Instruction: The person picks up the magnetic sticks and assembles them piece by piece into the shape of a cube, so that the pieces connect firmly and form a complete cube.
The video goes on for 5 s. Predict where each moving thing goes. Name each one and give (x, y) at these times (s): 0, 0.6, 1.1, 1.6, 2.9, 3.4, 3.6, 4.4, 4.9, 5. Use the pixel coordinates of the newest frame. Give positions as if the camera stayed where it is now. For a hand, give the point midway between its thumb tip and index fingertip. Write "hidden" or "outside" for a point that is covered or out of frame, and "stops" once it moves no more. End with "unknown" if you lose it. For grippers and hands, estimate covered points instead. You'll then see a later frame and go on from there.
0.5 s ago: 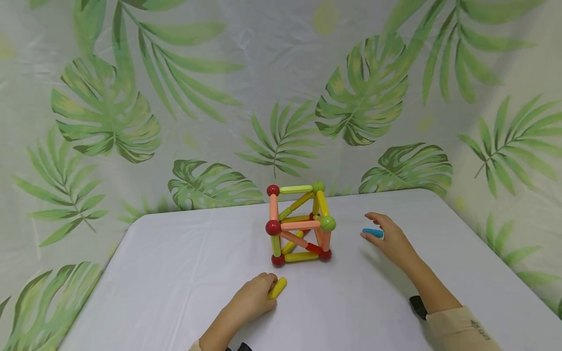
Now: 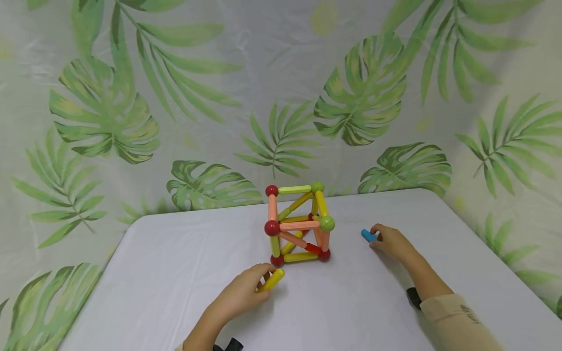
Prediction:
long yellow magnetic stick: (271, 282) (267, 273) (265, 268) (262, 232) (279, 198) (284, 199) (285, 197) (287, 193) (289, 196) (289, 197)
short blue magnetic stick: (370, 237) (351, 198) (312, 202) (313, 206) (312, 211) (312, 211) (312, 211) hidden hidden hidden
left hand: (278, 281) (277, 268) (273, 262) (261, 224) (286, 195) (285, 191) (283, 187) (279, 191) (281, 197) (281, 198)
right hand: (372, 238) (352, 199) (314, 205) (314, 208) (312, 211) (313, 211) (313, 211) (300, 203) stops

